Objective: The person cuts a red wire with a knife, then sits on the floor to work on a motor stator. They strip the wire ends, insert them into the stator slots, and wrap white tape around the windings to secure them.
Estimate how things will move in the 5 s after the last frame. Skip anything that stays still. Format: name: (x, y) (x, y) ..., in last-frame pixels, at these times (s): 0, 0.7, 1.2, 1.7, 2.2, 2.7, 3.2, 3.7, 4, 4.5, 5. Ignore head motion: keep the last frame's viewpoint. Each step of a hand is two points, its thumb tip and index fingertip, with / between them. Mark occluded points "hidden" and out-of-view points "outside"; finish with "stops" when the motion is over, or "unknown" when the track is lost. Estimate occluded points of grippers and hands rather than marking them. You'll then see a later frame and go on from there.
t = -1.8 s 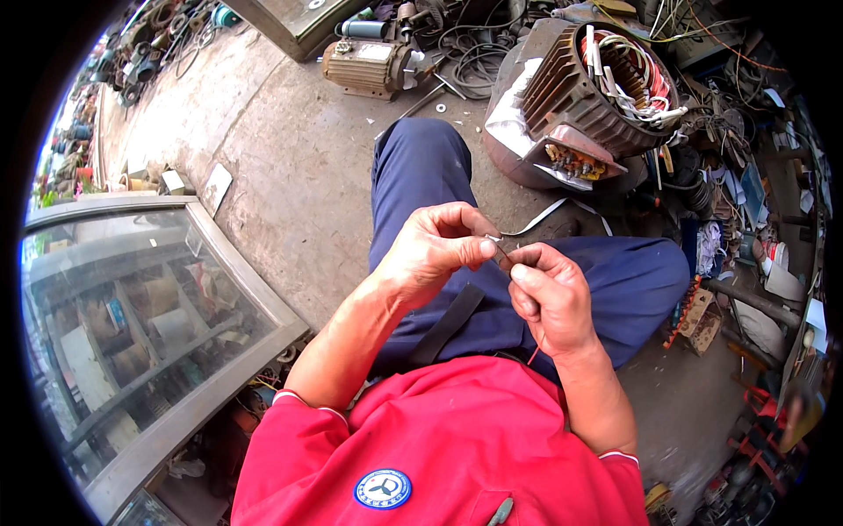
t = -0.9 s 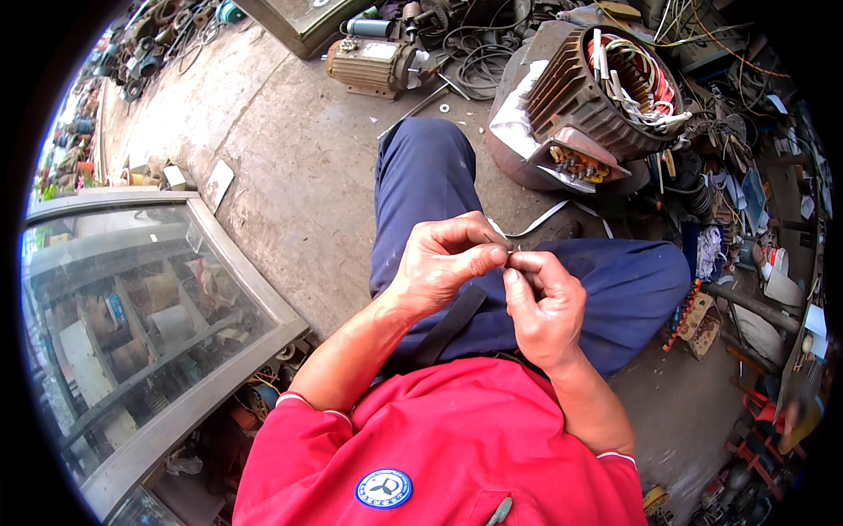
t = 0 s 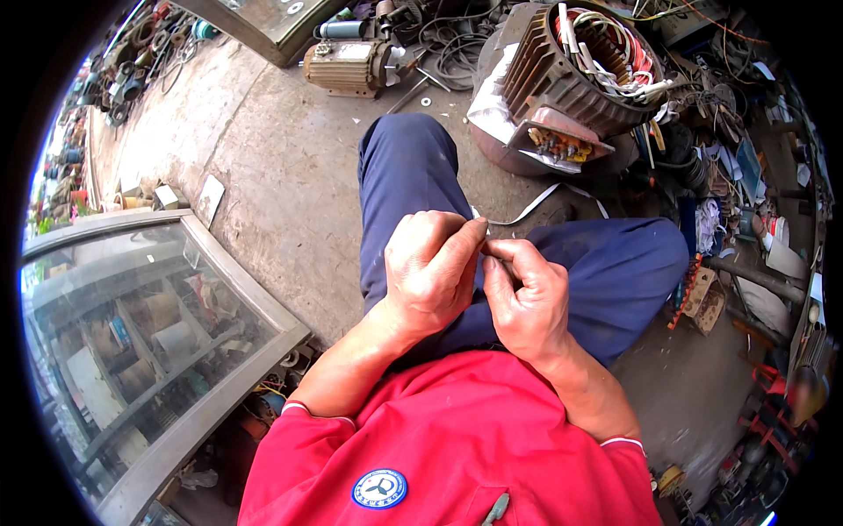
thin red copper wire: (485, 242) (502, 268) (492, 295) (495, 294) (500, 292) (501, 294) (506, 290) stops
long white cloth tape: (527, 212) (531, 211) (524, 222) (523, 222) (525, 223) (523, 225) stops
left hand: (474, 236)/(480, 221) (497, 280)/(503, 257) (481, 304)/(478, 293) (490, 302)/(485, 295) (493, 303)/(486, 296) (488, 284)/(488, 291) (484, 294)/(509, 280) (485, 303)/(500, 282) (490, 299)/(502, 286) (484, 287)/(493, 280) (485, 294)/(503, 274)
right hand: (488, 259)/(488, 248) (502, 275)/(496, 279) (507, 297)/(506, 293) (514, 293)/(517, 289) (502, 306)/(518, 299) (514, 305)/(531, 305) (516, 300)/(536, 303) (519, 302)/(531, 300) (514, 301)/(535, 306) (513, 296)/(535, 305) (521, 297)/(539, 308)

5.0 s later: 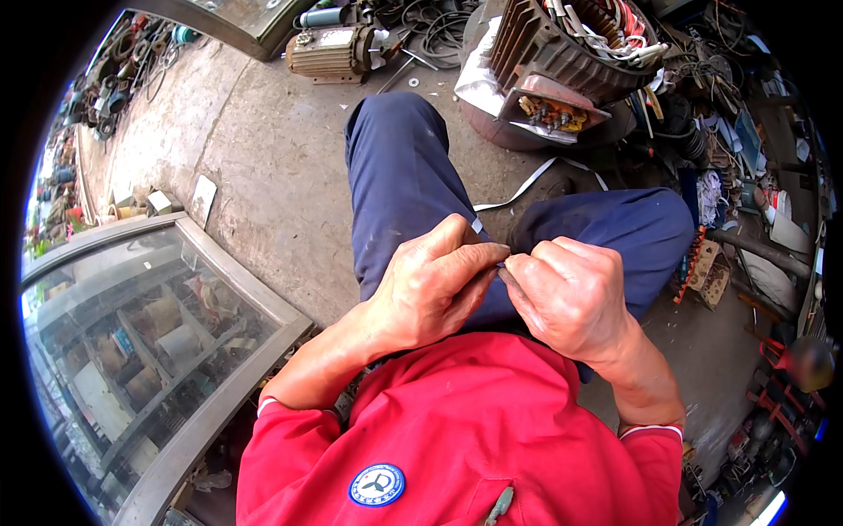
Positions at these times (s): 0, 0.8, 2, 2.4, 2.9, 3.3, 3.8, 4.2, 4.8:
thin red copper wire: (502, 264) (507, 258) (533, 248) (526, 243) (513, 212) (522, 223) (577, 280) (630, 208) (563, 233)
long white cloth tape: (511, 199) (511, 203) (530, 198) (533, 194) (506, 212) (572, 188) (558, 224) (577, 222) (534, 163)
left hand: (482, 273)/(499, 250) (475, 257)/(483, 241) (514, 254)/(511, 246) (509, 235)/(512, 227) (420, 219)/(426, 216) (525, 235)/(518, 245) (535, 283)/(521, 283) (541, 278)/(540, 284) (520, 230)/(530, 207)
right hand: (520, 274)/(540, 285) (519, 281)/(521, 275) (556, 258)/(552, 260) (545, 263)/(547, 257) (635, 222)/(629, 224) (528, 239)/(541, 229) (632, 255)/(636, 259) (635, 261)/(636, 245) (586, 247)/(600, 239)

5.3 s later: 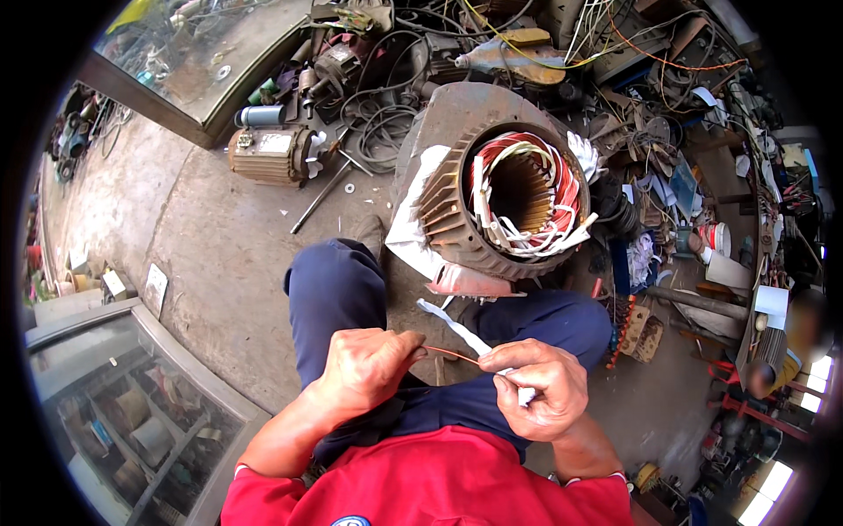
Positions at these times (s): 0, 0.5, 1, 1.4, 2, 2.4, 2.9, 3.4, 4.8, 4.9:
thin red copper wire: (454, 355) (614, 253) (607, 220) (600, 211) (601, 169) (635, 201) (604, 195) (621, 225) (519, 339) (604, 249)
long white cloth tape: (464, 334) (585, 314) (585, 281) (589, 267) (617, 206) (625, 221) (620, 239) (618, 250) (558, 307) (592, 296)
left hand: (418, 354)/(417, 343) (380, 294)/(381, 263) (370, 275)/(374, 260) (371, 275)/(375, 261) (367, 280)/(372, 265) (373, 272)/(380, 251) (375, 194)/(376, 180) (372, 200)/(373, 186) (476, 325)/(480, 291) (434, 284)/(428, 243)
right hand: (488, 375)/(516, 377) (613, 306)/(644, 308) (608, 254)/(618, 260) (608, 232)/(617, 230) (628, 165)/(629, 164) (649, 208)/(654, 195) (638, 213)/(647, 210) (632, 222)/(641, 222) (566, 352)/(600, 353) (613, 280)/(640, 283)

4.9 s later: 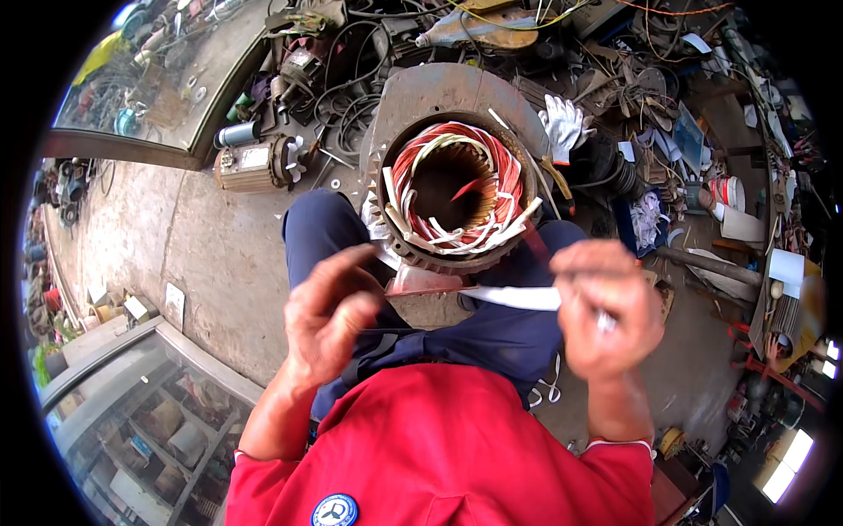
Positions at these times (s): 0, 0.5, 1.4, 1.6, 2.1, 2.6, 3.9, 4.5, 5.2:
thin red copper wire: (535, 245) (538, 183) (553, 158) (545, 150) (549, 159) (523, 156) hidden (514, 144) hidden
long white cloth tape: (520, 299) (535, 253) (575, 197) (569, 179) (566, 193) (556, 163) hidden (543, 204) (541, 151)
left hand: (370, 292)/(364, 254) (325, 253)/(317, 236) (326, 255)/(319, 239) (323, 258)/(315, 243) (320, 265)/(314, 248) (306, 269)/(302, 252) (316, 269)/(309, 252) (374, 194)/(391, 164) (453, 192)/(456, 188)
right hand: (551, 277)/(577, 283) (555, 211)/(566, 215) (575, 152)/(579, 160) (558, 144)/(565, 152) (560, 147)/(568, 153) (530, 158)/(537, 152) (541, 163)/(545, 154) (526, 156)/(526, 148) (550, 133)/(538, 111)

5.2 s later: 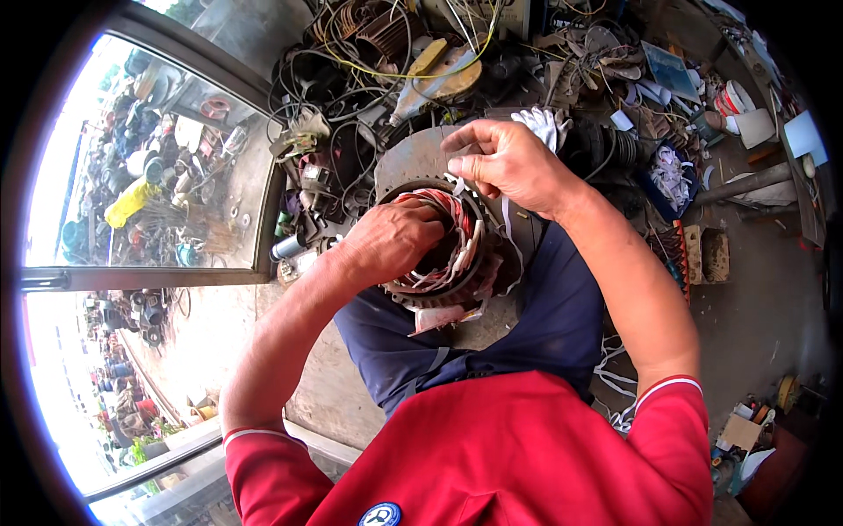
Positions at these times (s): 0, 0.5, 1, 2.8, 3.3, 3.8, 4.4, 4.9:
long white cloth tape: (460, 184) (459, 187) (267, 385) (327, 306) (342, 362) (324, 334) (262, 379) (258, 391)
left hand: (426, 243)/(430, 239) (362, 263)/(365, 262) (138, 472)/(140, 471) (269, 344)/(282, 342) (336, 349)/(344, 342) (316, 345)/(312, 326) (243, 352)/(250, 346) (197, 410)/(206, 388)
right hand: (453, 169)/(445, 155) (480, 147)/(476, 141) (414, 248)/(414, 231) (279, 453)/(268, 438) (274, 486)/(250, 463) (282, 434)/(282, 420) (303, 376)/(303, 366) (360, 283)/(368, 283)

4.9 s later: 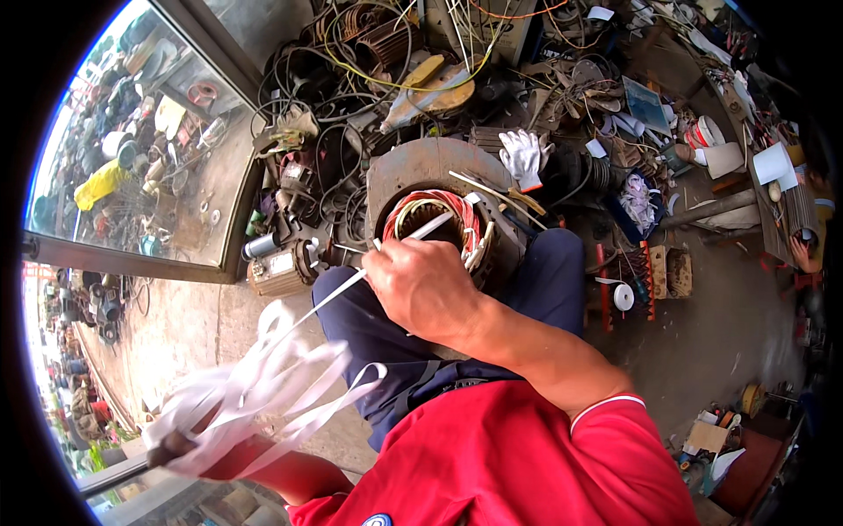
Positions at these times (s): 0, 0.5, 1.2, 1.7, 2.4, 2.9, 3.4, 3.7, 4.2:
long white cloth tape: (250, 388) (325, 341) (360, 326) (213, 398) (378, 273) (371, 310) (375, 310) (368, 320) (369, 319)
left hand: (170, 410)/(180, 386) (276, 330)/(271, 317) (344, 327)/(336, 299) (182, 386)/(160, 377) (337, 303)/(358, 277) (358, 302)/(357, 287) (366, 309)/(376, 301) (362, 323)/(373, 311) (361, 315)/(371, 308)
right hand: (378, 272)/(385, 273) (295, 482)/(270, 456) (310, 459)/(303, 434) (350, 298)/(350, 285) (370, 330)/(362, 306) (465, 182)/(472, 210) (468, 174)/(469, 172) (463, 183)/(465, 179) (475, 187)/(473, 176)

